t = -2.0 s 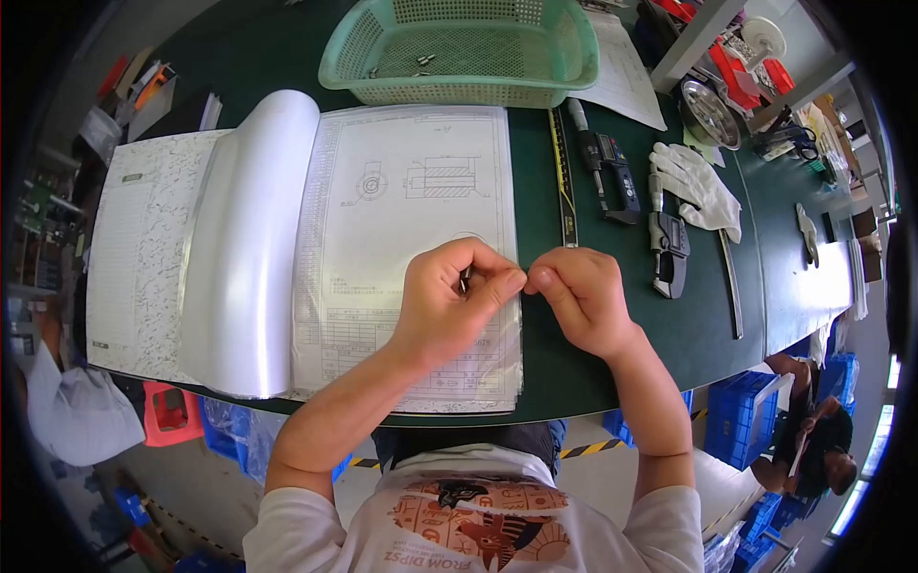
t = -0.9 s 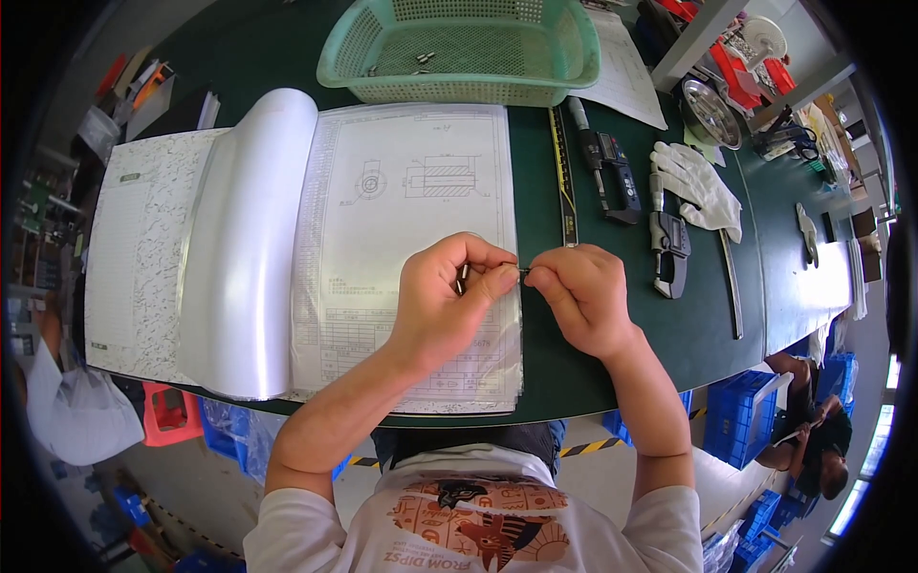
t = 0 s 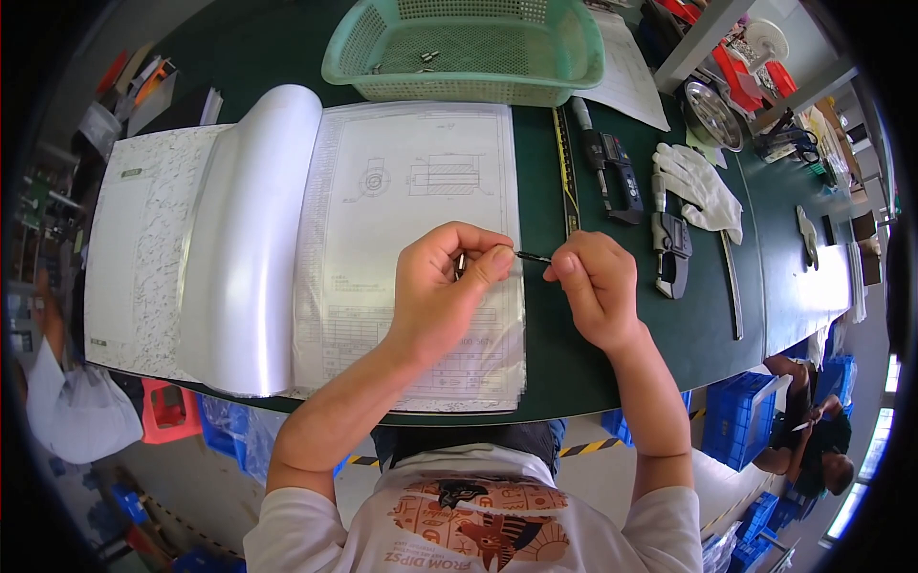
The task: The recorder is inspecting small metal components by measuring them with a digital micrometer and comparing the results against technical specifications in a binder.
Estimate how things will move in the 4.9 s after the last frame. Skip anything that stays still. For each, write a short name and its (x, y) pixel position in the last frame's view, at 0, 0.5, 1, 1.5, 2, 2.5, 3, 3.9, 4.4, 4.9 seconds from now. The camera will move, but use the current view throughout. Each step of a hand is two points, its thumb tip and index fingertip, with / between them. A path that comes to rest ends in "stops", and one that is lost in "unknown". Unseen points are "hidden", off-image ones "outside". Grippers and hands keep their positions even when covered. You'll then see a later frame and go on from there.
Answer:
left hand: (505, 253)/(504, 250) (500, 249)/(501, 245) (503, 250)/(503, 247) (507, 256)/(505, 252) (511, 259)/(511, 255) stops
right hand: (556, 259)/(561, 260) (558, 255)/(563, 264) (555, 258)/(559, 264) (546, 272)/(553, 278) (539, 269)/(544, 261) (533, 278)/(549, 255) (534, 271)/(546, 250) (530, 283)/(535, 268) (537, 265)/(543, 256) (533, 270)/(545, 252)

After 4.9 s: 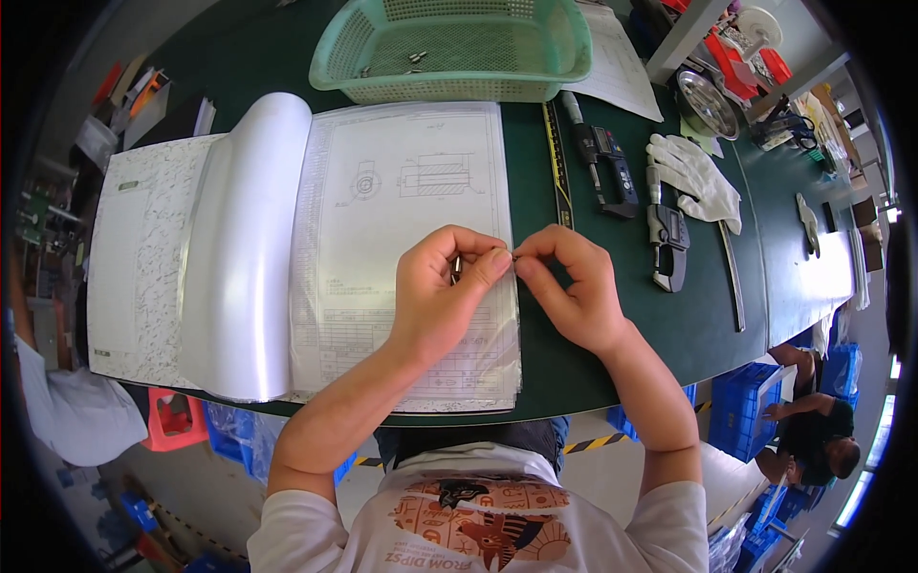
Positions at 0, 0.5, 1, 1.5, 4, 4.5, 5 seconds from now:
black thread plug gauge: hidden hidden hidden (508, 255) (545, 250) (524, 260) (540, 256)
handful of small metal sleeves: (456, 266) (460, 266) (464, 260) hidden hidden hidden (468, 251)
left hand: (505, 256)/(502, 255) (506, 255)/(503, 254) (507, 252)/(502, 249) (467, 229)/(462, 252) (509, 249)/(507, 233) (499, 263)/(493, 252) (499, 256)/(499, 241)
right hand: (521, 269)/(533, 251) (524, 269)/(530, 253) (527, 262)/(532, 256) (503, 268)/(516, 247) unknown

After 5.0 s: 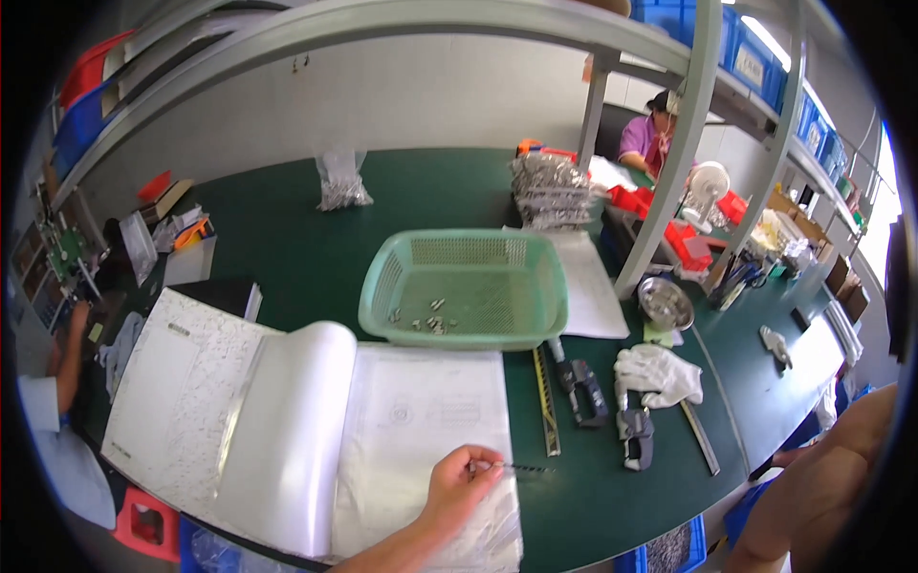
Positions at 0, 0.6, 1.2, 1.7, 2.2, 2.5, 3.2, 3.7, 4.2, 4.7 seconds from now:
black thread plug gauge: (528, 468) (529, 464) (531, 464) (537, 468) (537, 464) (518, 451) (526, 465) stops

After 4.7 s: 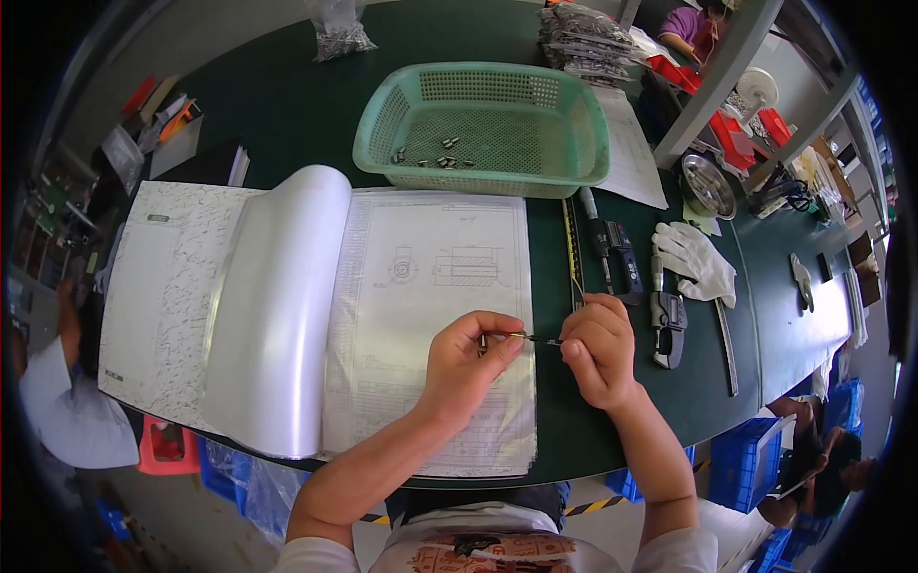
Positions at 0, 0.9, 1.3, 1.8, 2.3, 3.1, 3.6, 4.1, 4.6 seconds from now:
right hand: (560, 347)/(572, 341) (558, 345)/(572, 338) (556, 347)/(566, 342) (548, 356)/(560, 340) (545, 355)/(553, 340) (540, 355)/(553, 341) (540, 357)/(551, 342) (538, 362)/(546, 339) (536, 363)/(542, 348)

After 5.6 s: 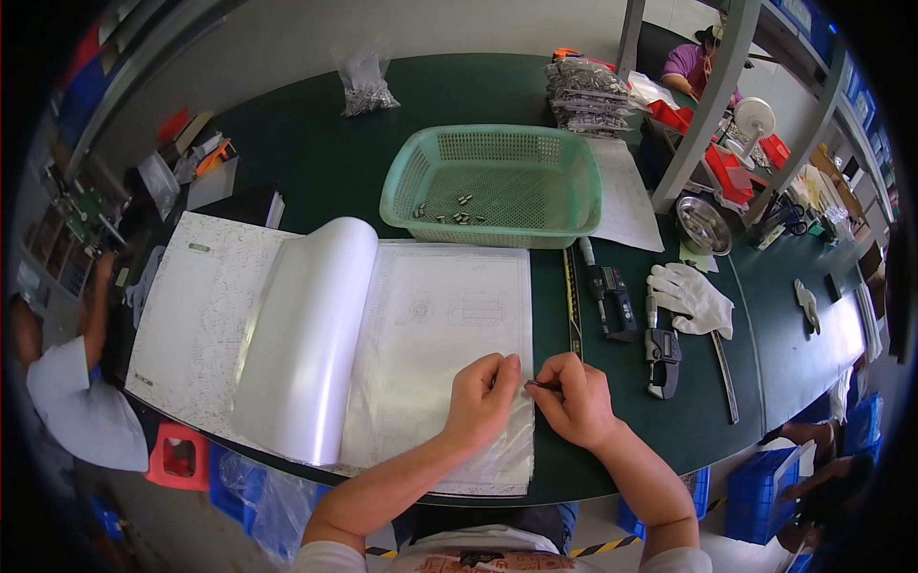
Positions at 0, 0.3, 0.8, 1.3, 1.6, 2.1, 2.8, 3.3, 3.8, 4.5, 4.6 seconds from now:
black thread plug gauge: (546, 385) (539, 385) (522, 385) (516, 380) (518, 367) (556, 359) (552, 370) (555, 370) (561, 371) (543, 368) (544, 369)
handful of small metal sleeves: (471, 323) (464, 305) hidden hidden hidden hidden hidden hidden hidden hidden hidden
handful of small metal sleeves: hidden hidden hidden hidden (467, 221) (503, 357) (498, 359) (497, 361) stops
left hand: (518, 360)/(509, 390) (456, 272)/(474, 272) (456, 198)/(447, 192) (448, 181)/(440, 191) (476, 204)/(477, 212) (514, 341)/(520, 340) (519, 355)/(524, 352) (522, 360)/(525, 352) (522, 364)/(527, 352) stops
right hand: (531, 388)/(545, 373) (526, 385)/(534, 373) (514, 385)/(515, 375) (505, 384)/(512, 368) (524, 375)/(525, 359) (550, 360)/(558, 352) (548, 370)/(555, 364) (552, 369)/(556, 365) (547, 373)/(558, 369) stops

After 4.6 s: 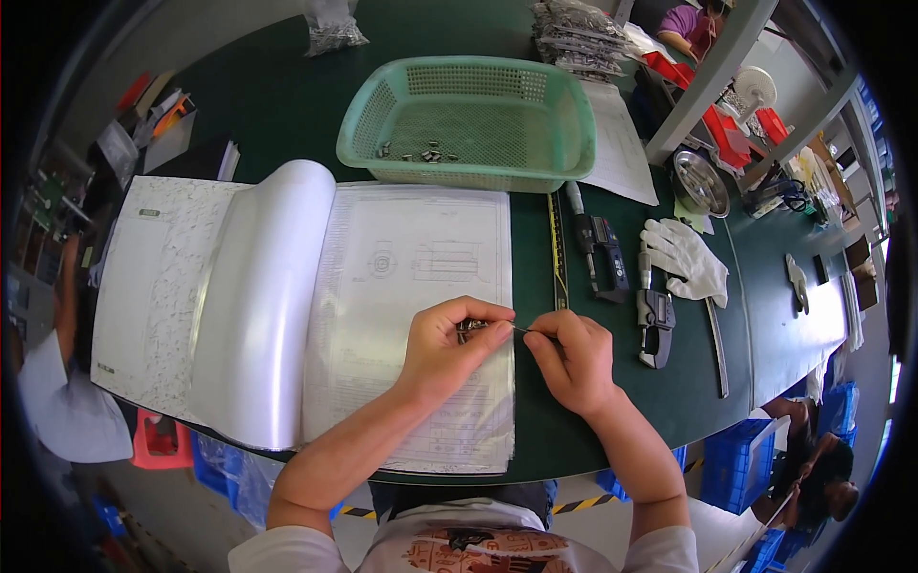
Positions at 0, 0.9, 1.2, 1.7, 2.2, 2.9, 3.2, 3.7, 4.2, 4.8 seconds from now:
black thread plug gauge: (525, 331) (526, 328) (524, 330) (525, 330) (529, 339) (504, 329) (528, 320) (529, 321) (539, 330) (523, 329)
left hand: (507, 328)/(508, 317) (500, 318)/(504, 314) (500, 321)/(505, 317) (505, 330)/(507, 318) (500, 320)/(502, 309) (496, 310)/(497, 300) (493, 314)/(497, 302) (496, 321)/(501, 308) (501, 323)/(504, 311) (504, 328)/(507, 316)
right hand: (527, 337)/(540, 333) (538, 332)/(547, 334) (532, 334)/(545, 333) (529, 335)/(543, 338) (541, 324)/(542, 326) (513, 334)/(520, 323) (539, 326)/(545, 320) (539, 328)/(547, 323) (543, 331)/(548, 332) (534, 332)/(542, 332)

